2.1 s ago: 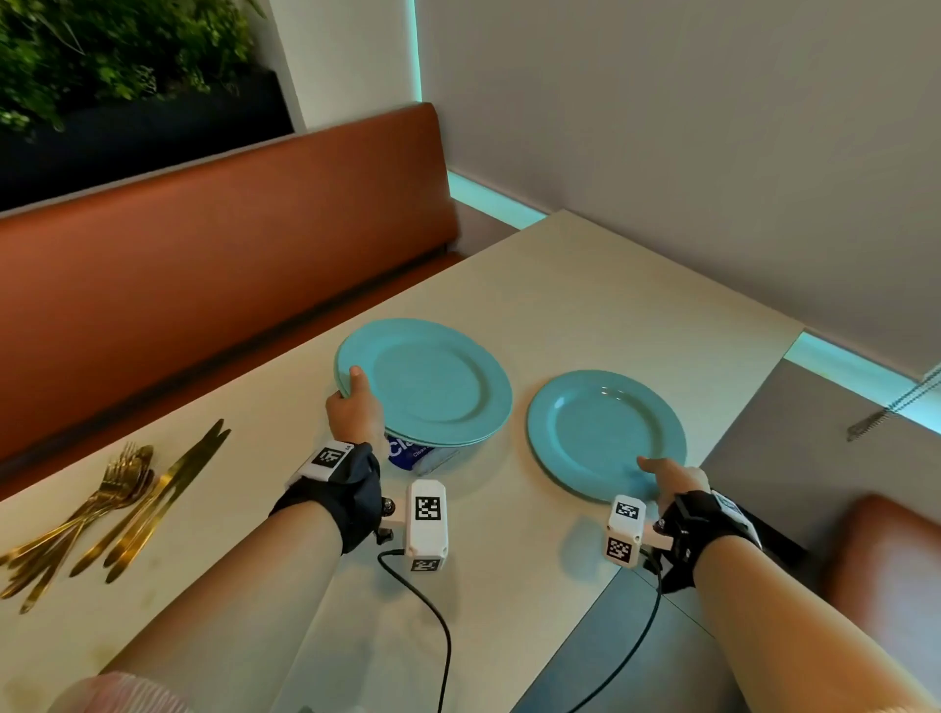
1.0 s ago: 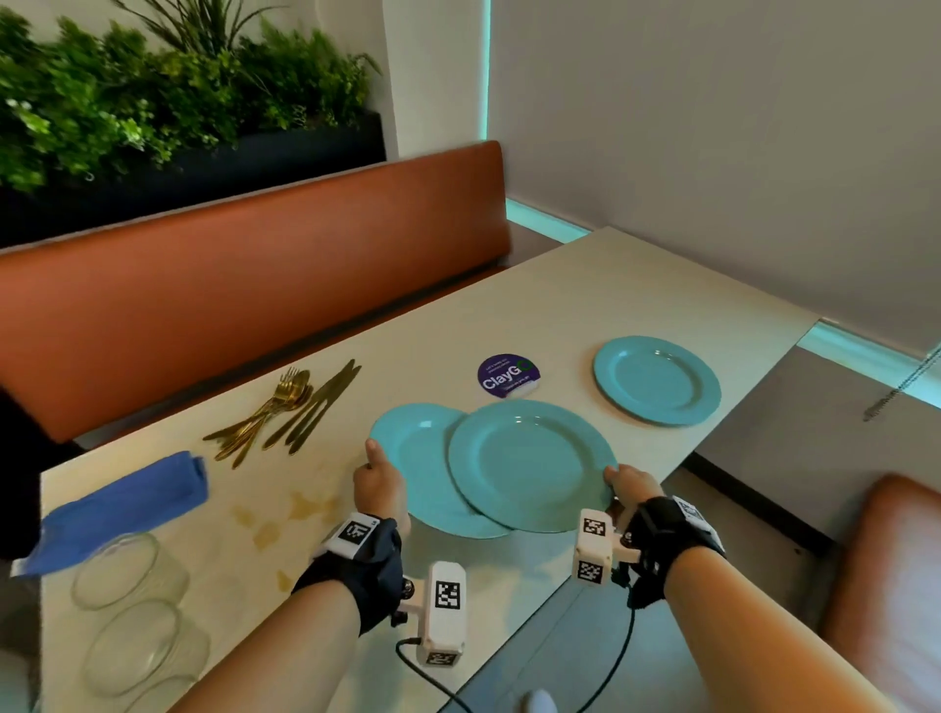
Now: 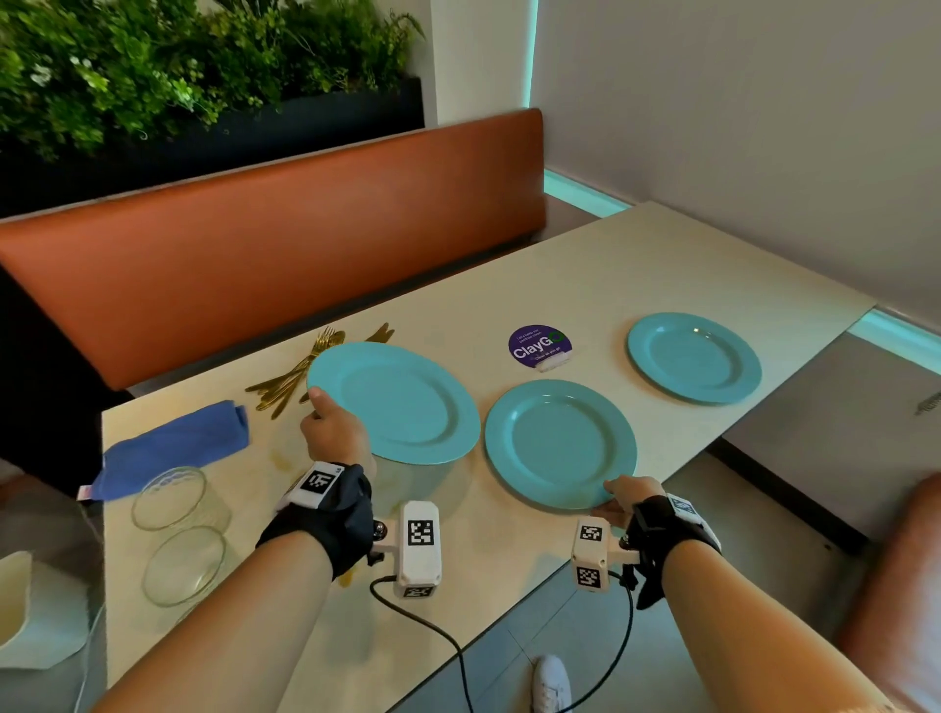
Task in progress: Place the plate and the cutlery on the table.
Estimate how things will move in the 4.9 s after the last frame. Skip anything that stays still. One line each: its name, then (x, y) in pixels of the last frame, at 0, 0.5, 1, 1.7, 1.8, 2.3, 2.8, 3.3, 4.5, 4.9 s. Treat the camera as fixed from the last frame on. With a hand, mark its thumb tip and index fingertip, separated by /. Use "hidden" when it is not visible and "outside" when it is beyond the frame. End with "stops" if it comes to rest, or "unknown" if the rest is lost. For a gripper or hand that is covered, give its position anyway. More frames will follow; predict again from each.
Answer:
turquoise plate: (394, 401) (388, 398) (434, 373) (488, 310) (495, 307) (497, 305) (496, 298) stops
bunch of gold cutlery: (301, 370) (301, 370) (301, 370) (301, 370) (301, 370) (301, 370) (301, 370) (301, 370) (351, 351) (352, 352)
left hand: (309, 388)/(330, 405) (300, 389)/(321, 403) (342, 353)/(366, 365) (407, 303)/(415, 316) (402, 311)/(405, 323) (404, 322)/(407, 327) (397, 336)/(402, 341) (300, 376)/(282, 367) (364, 375)/(334, 366) (361, 372)/(337, 375)
right hand: (609, 489)/(605, 501) (605, 495)/(605, 508) (560, 379)/(557, 400) (541, 310)/(534, 310) (542, 310)/(532, 309) (532, 311)/(530, 315) (511, 300)/(525, 310) (473, 309)/(481, 302) (470, 323)/(472, 327) (471, 328)/(472, 333)

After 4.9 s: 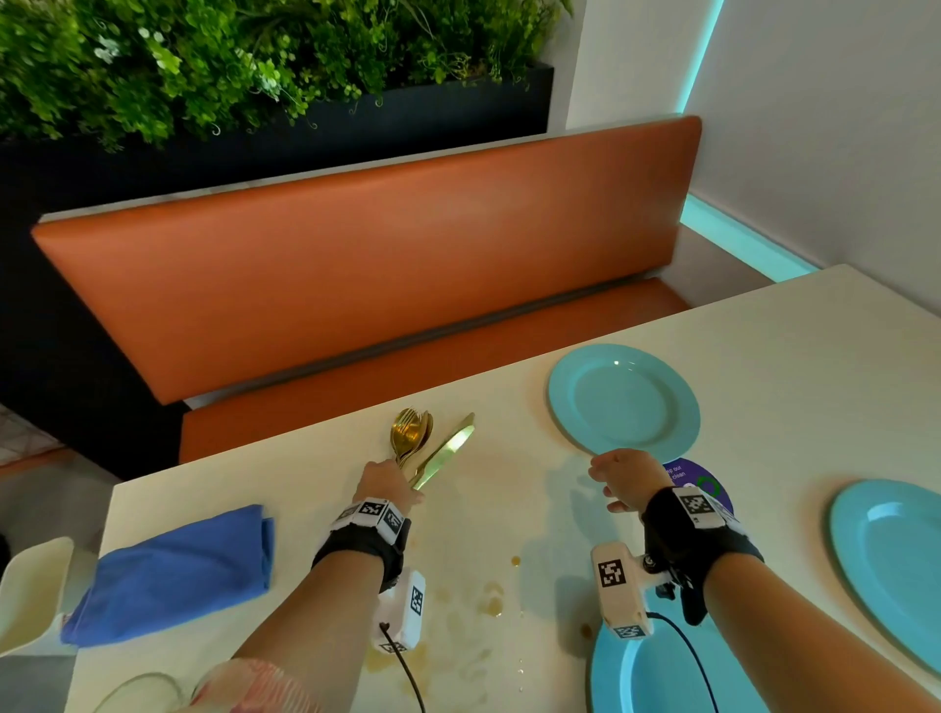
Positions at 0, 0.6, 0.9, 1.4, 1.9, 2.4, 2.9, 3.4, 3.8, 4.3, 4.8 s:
bunch of gold cutlery: (421, 459) (436, 465) (490, 458) (490, 438) (415, 406) (421, 416) (430, 422) (487, 443) (551, 466) (642, 524) (670, 553)
gold knife: hidden hidden hidden hidden hidden hidden hidden (508, 428) (590, 490) (816, 576) (845, 629)
left hand: (428, 491)/(397, 484) (451, 486)/(426, 495) (509, 474)/(480, 486) (518, 450)/(499, 471) (444, 404)/(424, 424) (449, 416)/(430, 436) (459, 424)/(439, 445) (523, 452)/(507, 469) (601, 486)/(584, 509) (677, 548)/(673, 577) (710, 584)/(694, 598)
right hand: (592, 468)/(590, 467) (564, 483)/(555, 485) (530, 464)/(505, 449) (523, 472)/(517, 466) (528, 414)/(548, 417) (520, 433)/(536, 431) (512, 417)/(532, 429) (518, 435)/(511, 452) (576, 549)/(570, 547) (804, 622)/(821, 633) (874, 689)/(867, 672)

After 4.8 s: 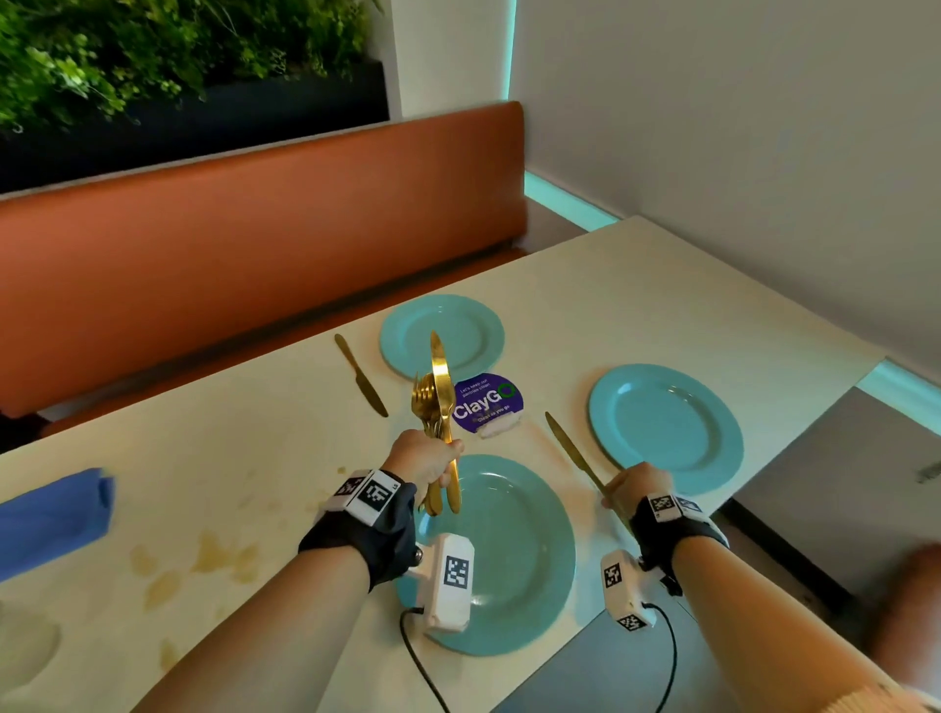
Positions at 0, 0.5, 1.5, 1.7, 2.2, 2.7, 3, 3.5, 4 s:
bunch of gold cutlery: (438, 426) (452, 432) (443, 460) (442, 474) (387, 565) (191, 645) (184, 645) (195, 646) (236, 641)
gold knife: hidden hidden hidden hidden (414, 535) (352, 603) (342, 598) (336, 604) hidden
left hand: (461, 439)/(457, 456) (474, 443)/(471, 458) (467, 471)/(465, 489) (469, 488)/(466, 505) (417, 576)/(419, 595) (210, 608)/(230, 652) (191, 643)/(216, 660) (210, 643)/(219, 657) (247, 641)/(273, 650)
right hand: (601, 501)/(603, 493) (604, 503)/(606, 498) (609, 501)/(605, 495) (541, 480)/(549, 479) (424, 551)/(416, 573) (375, 650)/(388, 637) (382, 633)/(386, 621) (351, 628)/(376, 621) (252, 641)/(236, 660)

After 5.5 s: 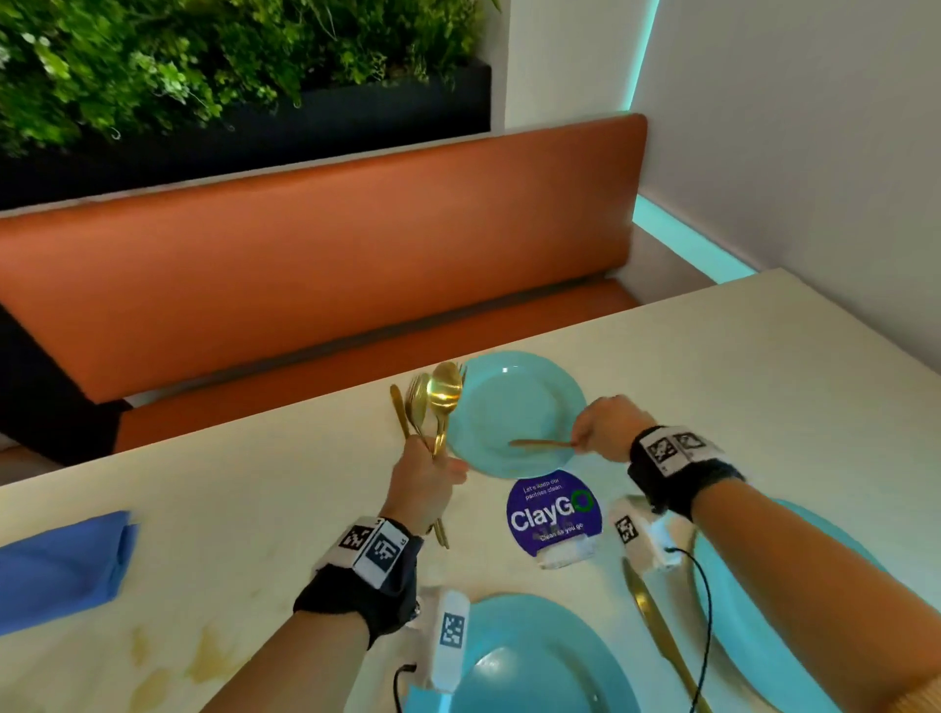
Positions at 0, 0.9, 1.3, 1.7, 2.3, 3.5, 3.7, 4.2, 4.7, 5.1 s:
bunch of gold cutlery: (437, 444) (423, 436) (421, 435) (413, 451) (321, 488) (235, 493) (235, 492) (259, 486) (413, 556) (593, 563)
gold spoon: (566, 444) (582, 370) (578, 369) (591, 382) stops
gold fork: hidden hidden hidden (443, 454) (414, 508) (412, 403) (412, 403) (418, 414) (424, 424) (424, 424)
gold spoon: hidden hidden hidden hidden hidden hidden hidden hidden (436, 576) (727, 567)
left hand: (455, 451)/(453, 450) (427, 437)/(435, 438) (428, 435)/(438, 437) (419, 454)/(437, 459) (347, 500)/(337, 500) (244, 490)/(252, 494) (246, 487)/(253, 491) (268, 493)/(280, 490) (430, 557)/(462, 571) (609, 569)/(636, 585)
right hand: (576, 441)/(573, 439) (586, 380)/(595, 385) (566, 358)/(587, 367) (447, 427)/(437, 431) (416, 496)/(419, 496) (417, 413)/(416, 422) (419, 412)/(419, 422) (332, 421)/(339, 421) (444, 551)/(463, 568) (697, 539)/(703, 563)

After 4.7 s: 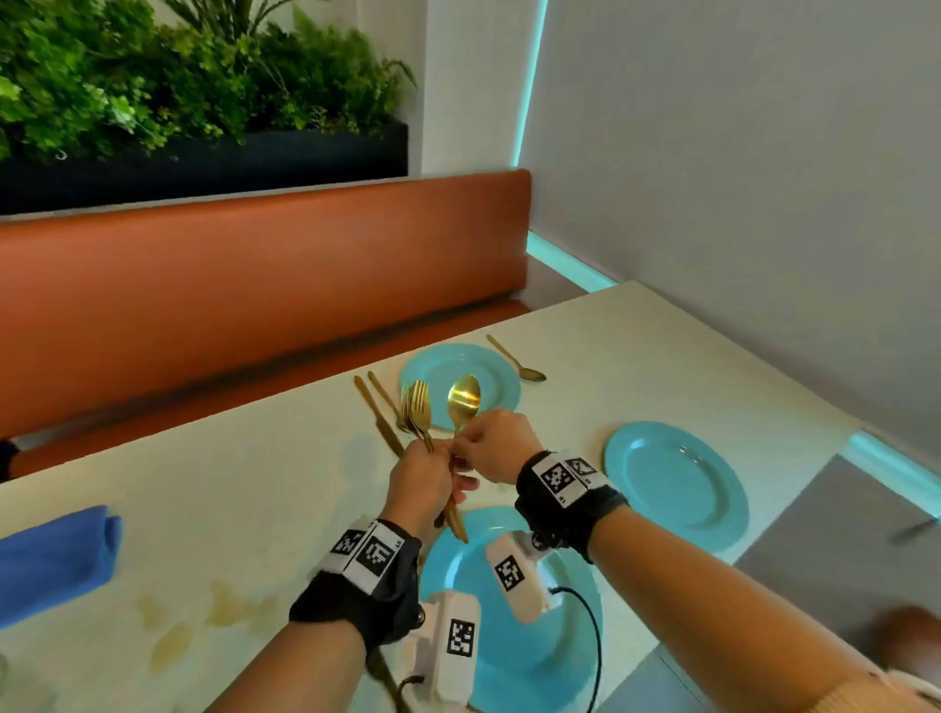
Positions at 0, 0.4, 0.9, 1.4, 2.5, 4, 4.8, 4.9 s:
bunch of gold cutlery: (429, 448) (548, 440) (591, 420) (592, 419) (600, 436) (525, 478) hidden hidden
gold spoon: (460, 434) (617, 415) (735, 442) (713, 445) (722, 451) stops
gold fork: hidden hidden hidden hidden (600, 439) (615, 516) stops
gold spoon: hidden hidden hidden hidden hidden (534, 475) (604, 525) (600, 529)
gold fork: hidden hidden hidden hidden hidden (529, 477) (483, 544) (480, 538)
left hand: (441, 448)/(467, 450) (558, 445)/(576, 445) (598, 426)/(609, 424) (595, 429)/(606, 421) (613, 449)/(619, 433) (535, 485)/(543, 473) (479, 518)/(498, 524) (478, 518)/(494, 532)
right hand: (452, 439)/(463, 457) (607, 419)/(612, 434) (732, 453)/(745, 457) (720, 455)/(729, 464) (611, 440)/(611, 450) (538, 506)/(532, 506) (617, 546)/(620, 546) (621, 557)/(624, 553)

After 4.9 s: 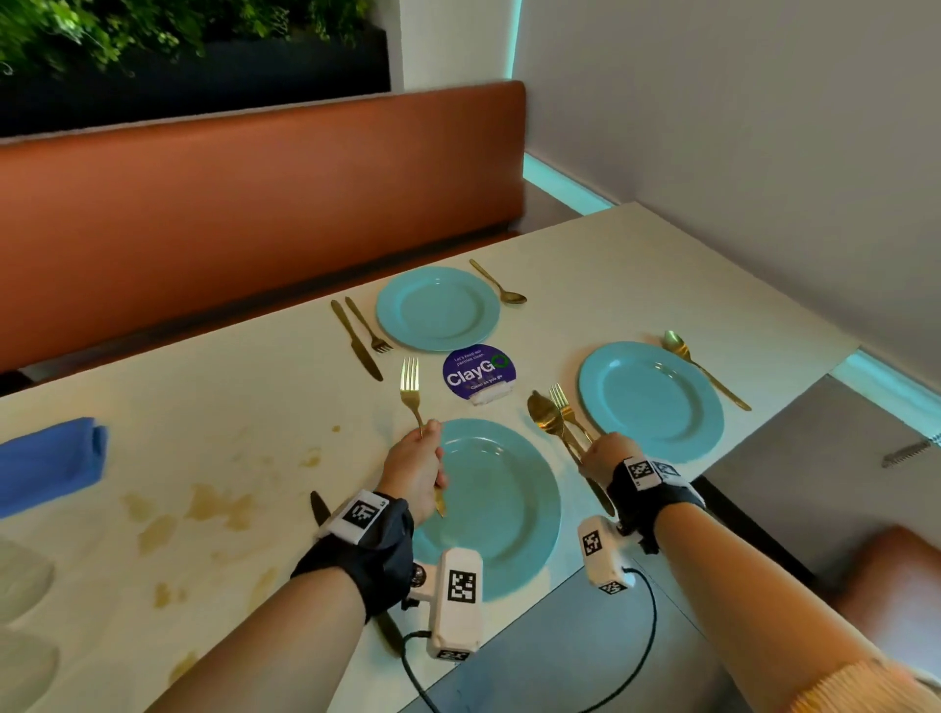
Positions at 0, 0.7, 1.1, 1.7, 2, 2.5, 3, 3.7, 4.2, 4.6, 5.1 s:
gold spoon: (565, 440) (543, 448) (546, 464) stops
gold fork: (422, 434) (421, 452) (381, 488) (329, 591) (382, 568) (371, 558) (364, 566) (358, 596) (358, 596) (358, 596) hidden
clear drinking glass: (21, 669) (21, 669) (21, 669) (21, 669) (21, 669) (21, 669) (21, 669) (21, 669) outside outside (247, 560)
clear drinking glass: (21, 581) (21, 581) (21, 581) (21, 581) (21, 581) (21, 581) (21, 581) (21, 581) (21, 581) outside outside
left hand: (434, 423)/(447, 434) (439, 449)/(445, 453) (397, 492)/(412, 483) (301, 610)/(321, 596) (245, 590)/(258, 590) (244, 600)/(253, 602) (238, 603)/(250, 601) outside outside outside (79, 686)/(50, 633)
right hand: (584, 465)/(590, 463) (571, 469)/(577, 465) (527, 473)/(529, 458) (376, 621)/(362, 638) (415, 592)/(422, 592) (412, 586)/(419, 586) (413, 582)/(418, 580) outside/(72, 668) outside/(47, 698) outside/(112, 684) (238, 595)/(300, 527)

